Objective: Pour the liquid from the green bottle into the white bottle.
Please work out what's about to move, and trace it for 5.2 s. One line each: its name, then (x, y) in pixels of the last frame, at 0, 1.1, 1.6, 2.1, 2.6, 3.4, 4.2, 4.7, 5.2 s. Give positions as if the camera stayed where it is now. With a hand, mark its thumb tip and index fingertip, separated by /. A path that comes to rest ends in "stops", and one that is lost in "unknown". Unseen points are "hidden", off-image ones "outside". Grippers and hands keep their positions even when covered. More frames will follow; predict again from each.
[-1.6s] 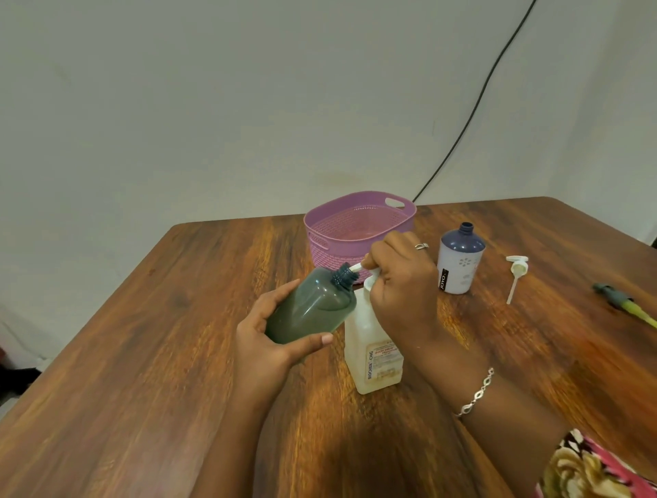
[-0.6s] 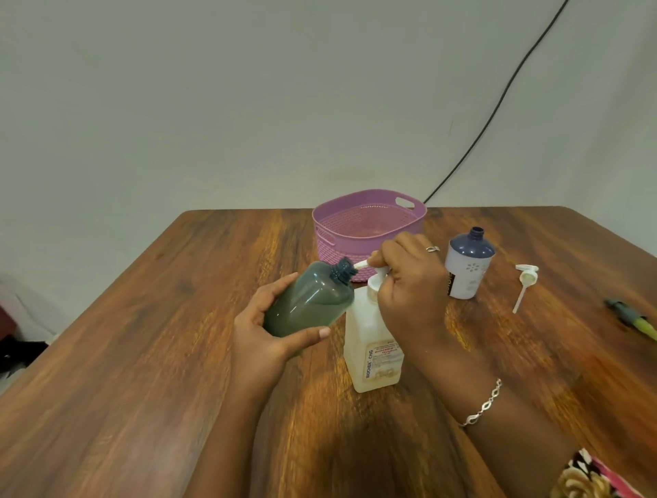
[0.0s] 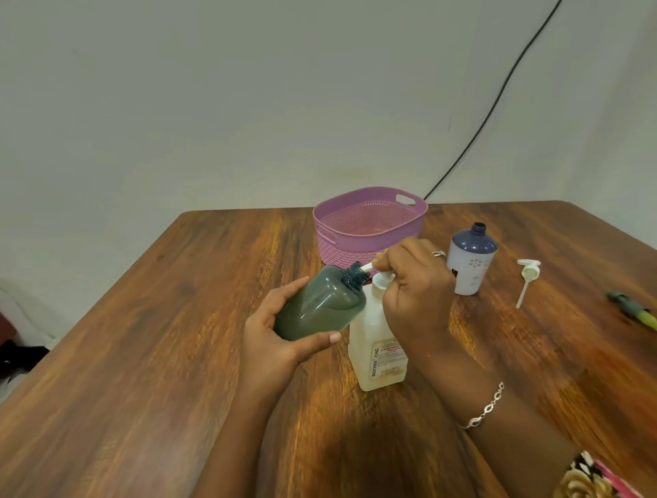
translucent green bottle: (321, 303) (320, 296) (320, 296) (322, 294) (318, 292) (322, 295) (301, 292) (253, 305) (213, 315)
left hand: (343, 343)/(314, 279) (344, 336)/(314, 272) (341, 337)/(314, 272) (349, 334)/(317, 269) (345, 335)/(312, 268) (344, 336)/(316, 270) (318, 324)/(288, 269) (258, 337)/(241, 287) (217, 335)/(200, 295)
right hand: (399, 263)/(378, 267) (403, 253)/(382, 257) (404, 250)/(383, 253) (403, 251)/(384, 256) (398, 254)/(379, 259) (395, 254)/(377, 256) (323, 283)/(337, 218) (228, 330)/(253, 270) (180, 335)/(213, 286)

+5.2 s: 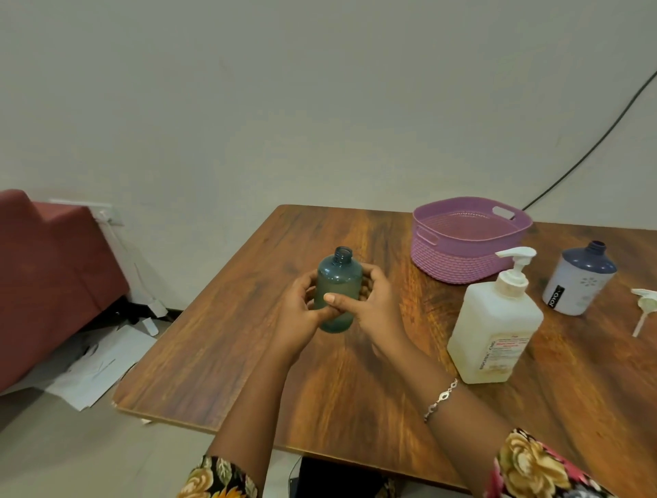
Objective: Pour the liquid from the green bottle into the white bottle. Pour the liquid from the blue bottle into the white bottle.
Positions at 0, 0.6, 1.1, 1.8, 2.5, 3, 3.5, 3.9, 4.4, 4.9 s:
translucent green bottle: (338, 290) (324, 297) (323, 300) stops
blue-topped pale bottle: (579, 279) (579, 279) (579, 279) (579, 279) (579, 279) (579, 279) (581, 277) (589, 275) (634, 303) (636, 331)
left hand: (346, 306)/(331, 271) (325, 309)/(319, 280) (323, 316)/(313, 280) (384, 343)/(363, 301) (562, 409)/(577, 359) (619, 342)/(605, 285) (647, 301)/(558, 264) (640, 282)/(592, 261) outside/(625, 273) outside/(637, 286)
right hand: (320, 300)/(346, 264) (310, 303)/(331, 275) (310, 307)/(330, 276) (390, 329)/(390, 305) (564, 387)/(558, 360) (618, 332)/(639, 305) (596, 302)/(617, 269) (587, 292)/(608, 260) (625, 302)/outside (629, 353)/outside

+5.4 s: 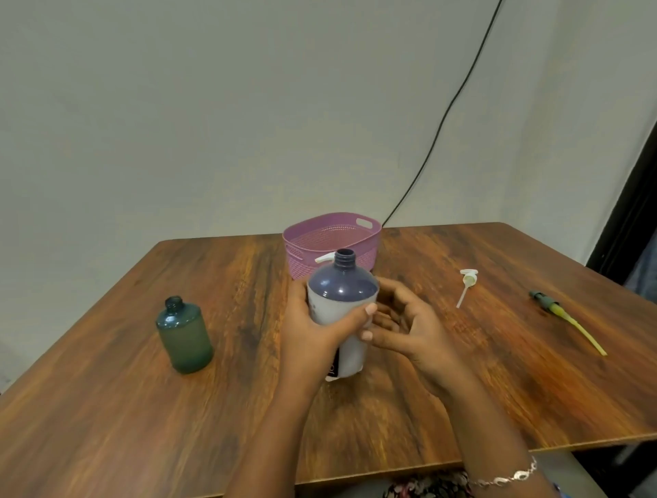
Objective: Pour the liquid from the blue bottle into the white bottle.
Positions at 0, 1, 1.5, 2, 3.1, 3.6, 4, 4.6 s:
blue-topped pale bottle: (342, 313) (290, 323) (288, 313) (289, 311) (293, 304) stops
left hand: (374, 314)/(338, 276) (319, 317)/(283, 287) (319, 313)/(293, 276) (318, 311)/(296, 274) (322, 300)/(306, 267) stops
right hand: (358, 338)/(361, 282) (325, 251)/(326, 252) (320, 252)/(328, 254) (320, 250)/(328, 253) (336, 250)/(329, 251) (345, 266)/(333, 272) (343, 260)/(334, 270) (346, 251)/(335, 261)

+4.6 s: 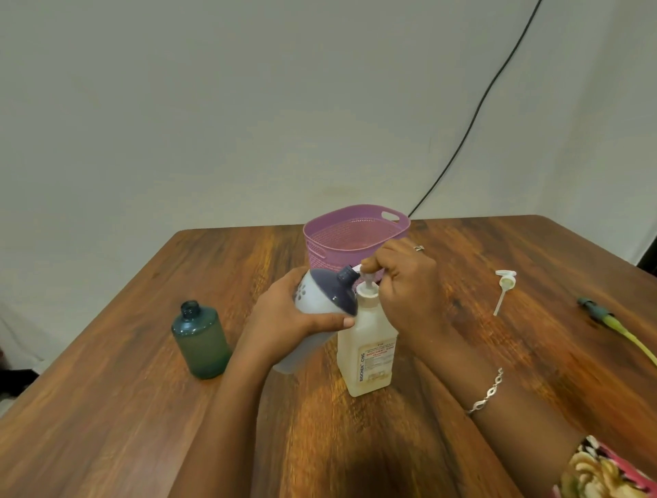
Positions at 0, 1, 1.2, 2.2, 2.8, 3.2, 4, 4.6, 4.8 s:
left hand: (353, 321)/(329, 275) (344, 328)/(318, 277) (346, 328)/(321, 280) (347, 325)/(322, 276) (343, 324)/(316, 272) (344, 320)/(318, 271) (356, 327)/(327, 276) stops
right hand: (381, 262)/(367, 271) (381, 254)/(367, 264) (377, 270)/(367, 279) (381, 264)/(365, 273) (377, 255)/(363, 266) (383, 258)/(367, 264) (376, 283)/(357, 268) (382, 278)/(360, 276) (382, 270)/(361, 270)

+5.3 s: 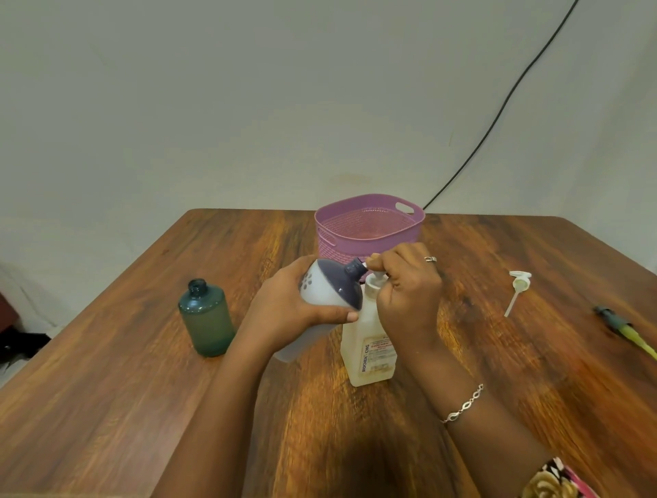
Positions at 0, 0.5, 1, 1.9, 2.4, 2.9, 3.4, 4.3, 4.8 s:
right hand: (391, 266)/(372, 265) (382, 261)/(366, 268) (389, 255)/(371, 258) (393, 249)/(376, 252) (393, 251)/(374, 253) (396, 261)/(374, 256) (393, 259)/(373, 261) (394, 266)/(373, 261) (390, 281)/(371, 253)

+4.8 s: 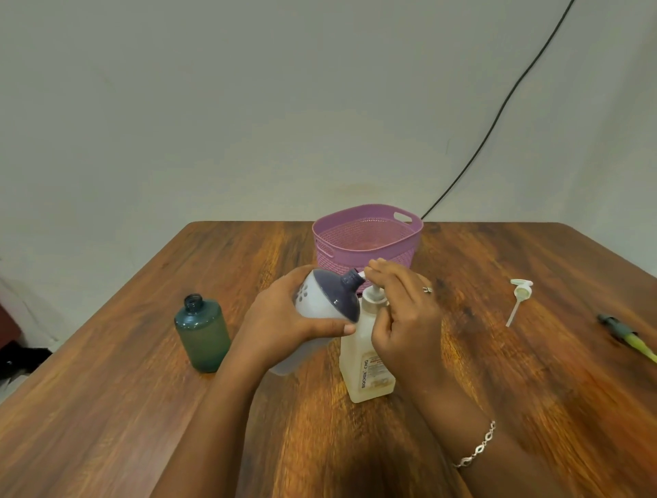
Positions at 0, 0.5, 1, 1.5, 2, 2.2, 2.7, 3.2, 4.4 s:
right hand: (384, 294)/(366, 266) (361, 289)/(359, 231) (374, 325)/(372, 277) (389, 326)/(374, 269) (382, 325)/(376, 263) (383, 342)/(373, 279) (357, 287)/(364, 270) (352, 288)/(367, 271) (351, 295)/(360, 245)

